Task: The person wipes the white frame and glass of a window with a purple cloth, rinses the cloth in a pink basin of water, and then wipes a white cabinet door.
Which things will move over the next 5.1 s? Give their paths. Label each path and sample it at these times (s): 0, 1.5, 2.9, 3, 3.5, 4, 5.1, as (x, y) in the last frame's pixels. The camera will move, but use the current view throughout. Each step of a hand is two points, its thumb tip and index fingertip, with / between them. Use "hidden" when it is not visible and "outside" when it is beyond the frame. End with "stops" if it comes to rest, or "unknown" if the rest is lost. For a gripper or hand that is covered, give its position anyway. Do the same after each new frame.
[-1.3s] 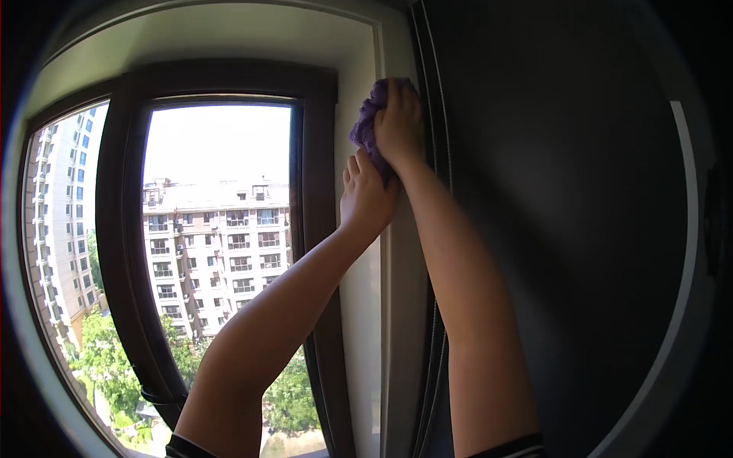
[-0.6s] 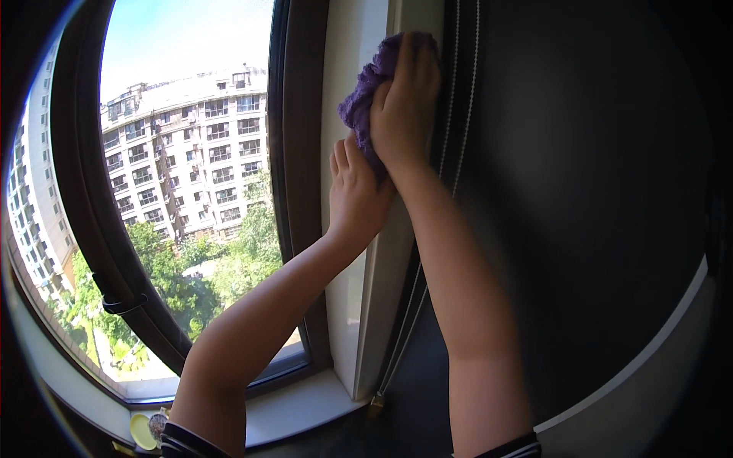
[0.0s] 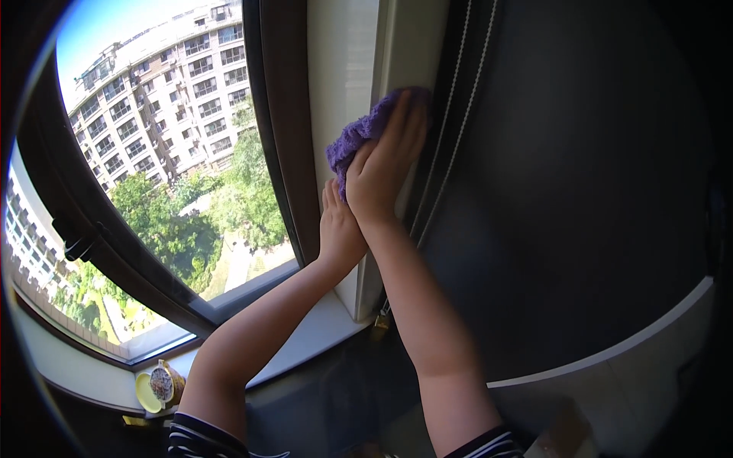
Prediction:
purple cloth: (362, 134) (354, 317) (326, 389) (328, 391) (372, 447) outside outside
left hand: (364, 214)/(340, 181) (346, 338)/(345, 323) (298, 400)/(306, 371) (299, 407)/(308, 374) (314, 432)/(309, 399) outside/(335, 454) outside
right hand: (373, 138)/(402, 92) (359, 317)/(377, 306) (348, 408)/(342, 399) (344, 409)/(322, 407) outside/(365, 432) outside outside

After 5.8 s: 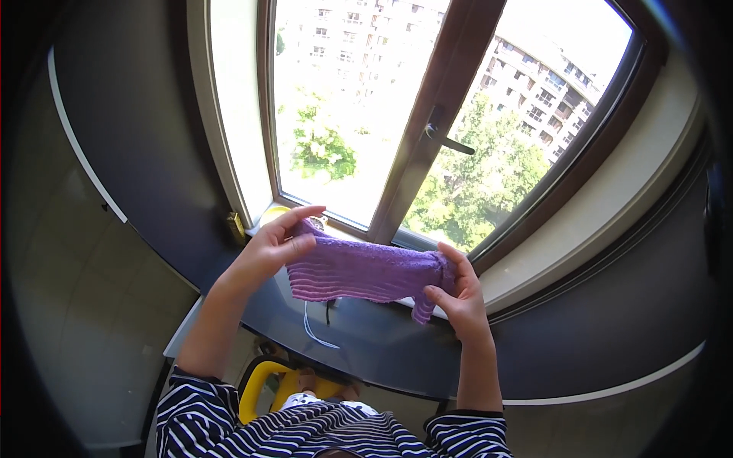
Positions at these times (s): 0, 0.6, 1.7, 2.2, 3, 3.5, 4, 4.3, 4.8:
purple cloth: (366, 271) (276, 204) (215, 114) (203, 42) outside outside outside outside (213, 13)
left hand: (299, 227)/(306, 199) (198, 173)/(204, 162) (183, 147)/(137, 126) (193, 61)/(172, 37) outside outside outside outside (205, 36)/(188, 25)
right hand: (424, 287)/(432, 247) (355, 200)/(353, 198) (272, 139)/(290, 95) (226, 55)/(235, 18) outside outside outside outside (190, 43)/(199, 11)

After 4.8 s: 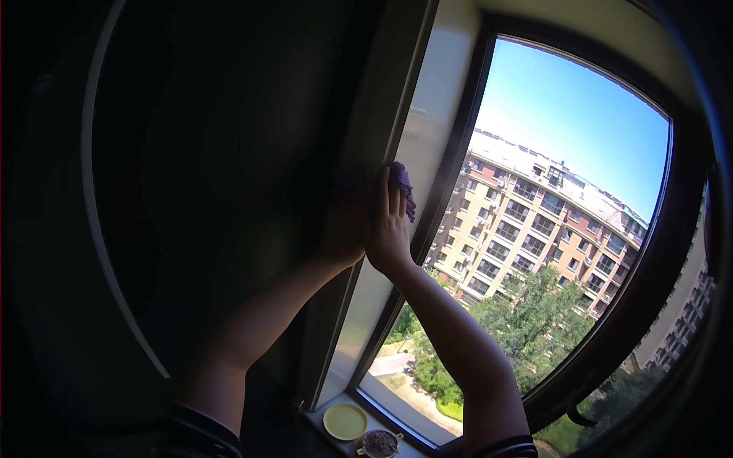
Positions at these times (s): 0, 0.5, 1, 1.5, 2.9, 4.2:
purple cloth: (400, 183) (414, 111) (388, 192) (358, 271) (343, 324) (328, 353)
left hand: (376, 211)/(356, 178) (401, 135)/(387, 95) (375, 227)/(361, 191) (344, 298)/(336, 271) (335, 344)/(327, 322) (328, 373)/(318, 355)
right hand: (353, 213)/(385, 171) (362, 134)/(394, 95) (350, 218)/(373, 184) (327, 299)/(342, 263) (319, 350)/(328, 320) (311, 379)/(321, 352)

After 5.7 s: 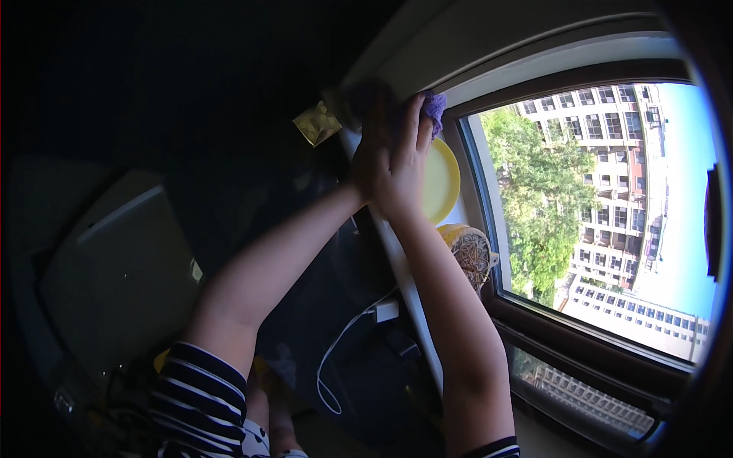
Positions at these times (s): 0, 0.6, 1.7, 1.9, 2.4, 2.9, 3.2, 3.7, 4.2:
purple cloth: (412, 108) (382, 114) (371, 116) (362, 118) (409, 80) hidden hidden (587, 10) hidden
left hand: (419, 145)/(397, 92) (381, 150)/(358, 107) (386, 133)/(379, 110) (367, 129)/(364, 122) (399, 64)/(418, 76) unknown
right hand: (379, 145)/(417, 96) (343, 129)/(404, 103) (355, 124)/(404, 112) (349, 128)/(393, 117) (395, 93)/(446, 76) unknown

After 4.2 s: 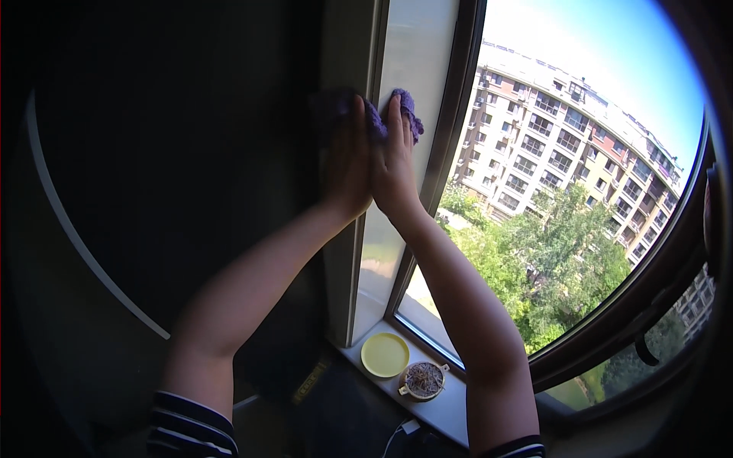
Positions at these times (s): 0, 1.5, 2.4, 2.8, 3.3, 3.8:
purple cloth: (374, 118) (374, 1) outside (344, 94) outside (337, 17)
left hand: (376, 140)/(352, 103) (373, 32)/outside (342, 1)/outside (326, 119)/(333, 75) (346, 26)/outside (319, 44)/(351, 8)
right hand: (369, 144)/(396, 99) (361, 21)/outside outside (332, 102)/(369, 84) outside (334, 53)/(369, 42)

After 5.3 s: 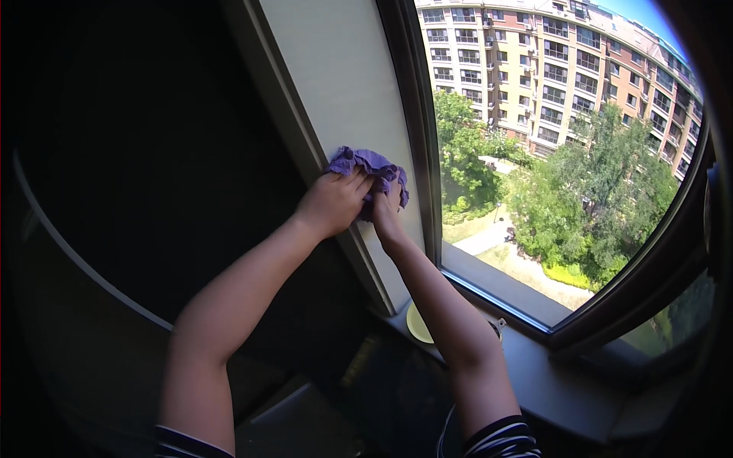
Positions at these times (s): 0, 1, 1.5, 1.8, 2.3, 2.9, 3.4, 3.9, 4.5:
purple cloth: (369, 169) (381, 252) (362, 199) (387, 241) (388, 272) (385, 246) (390, 290) (379, 268) (400, 279)
left hand: (349, 201)/(359, 177) (374, 268)/(383, 255) (362, 228)/(361, 209) (380, 261)/(386, 248) (382, 289)/(390, 281) (382, 265)/(388, 252) (385, 302)/(393, 297) (377, 285)/(383, 275) (393, 299)/(399, 292)
right hand: (362, 181)/(377, 168) (385, 248)/(389, 243) (369, 208)/(389, 176) (389, 240)/(411, 221) (391, 275)/(393, 269) (390, 245)/(411, 226) (392, 290)/(396, 285) (388, 264)/(410, 250) (405, 271)/(399, 265)

